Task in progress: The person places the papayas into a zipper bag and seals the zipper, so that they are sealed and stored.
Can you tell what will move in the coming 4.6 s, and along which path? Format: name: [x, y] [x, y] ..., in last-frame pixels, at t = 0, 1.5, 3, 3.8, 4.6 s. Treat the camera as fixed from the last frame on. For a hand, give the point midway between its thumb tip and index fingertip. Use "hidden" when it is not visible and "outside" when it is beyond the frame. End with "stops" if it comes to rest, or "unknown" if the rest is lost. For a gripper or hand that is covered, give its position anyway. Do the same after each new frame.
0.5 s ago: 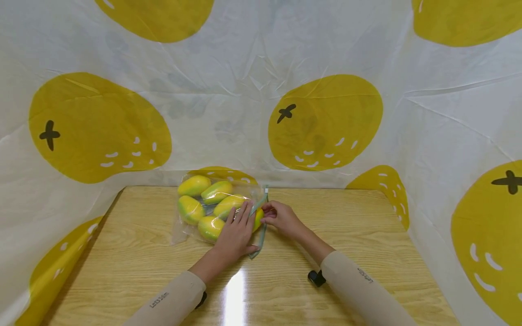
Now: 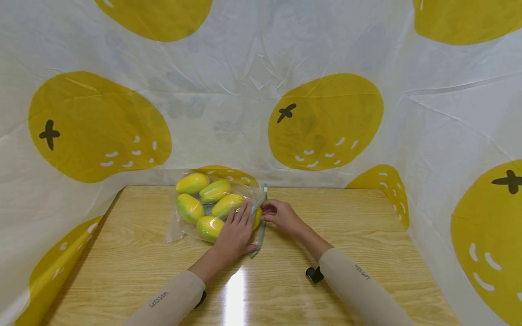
left hand: [262, 230] [262, 231] [262, 213] [259, 182] [269, 180]
right hand: [264, 214] [270, 191] stops

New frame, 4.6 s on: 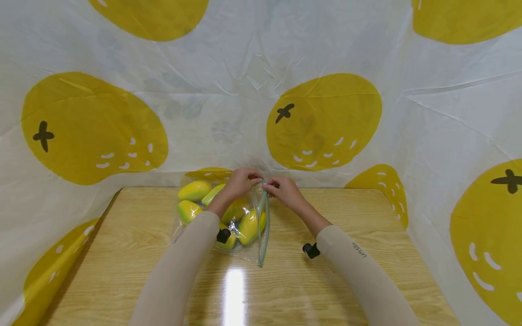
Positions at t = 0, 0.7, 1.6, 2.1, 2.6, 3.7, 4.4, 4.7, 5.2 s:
yellow-green papaya: [251, 226] [253, 227] [259, 226] [259, 228] [262, 230] stops
clear zipper bag of papayas: [223, 218] [224, 218] [229, 219] [230, 219] [232, 220] stops
left hand: [267, 180] [265, 182] [264, 179] [262, 176] [263, 176] [266, 178] [251, 187] [226, 195] [194, 206]
right hand: [269, 190] [268, 190] [275, 210] [278, 223] [283, 237] [290, 251] [284, 208] [277, 209] [272, 211]

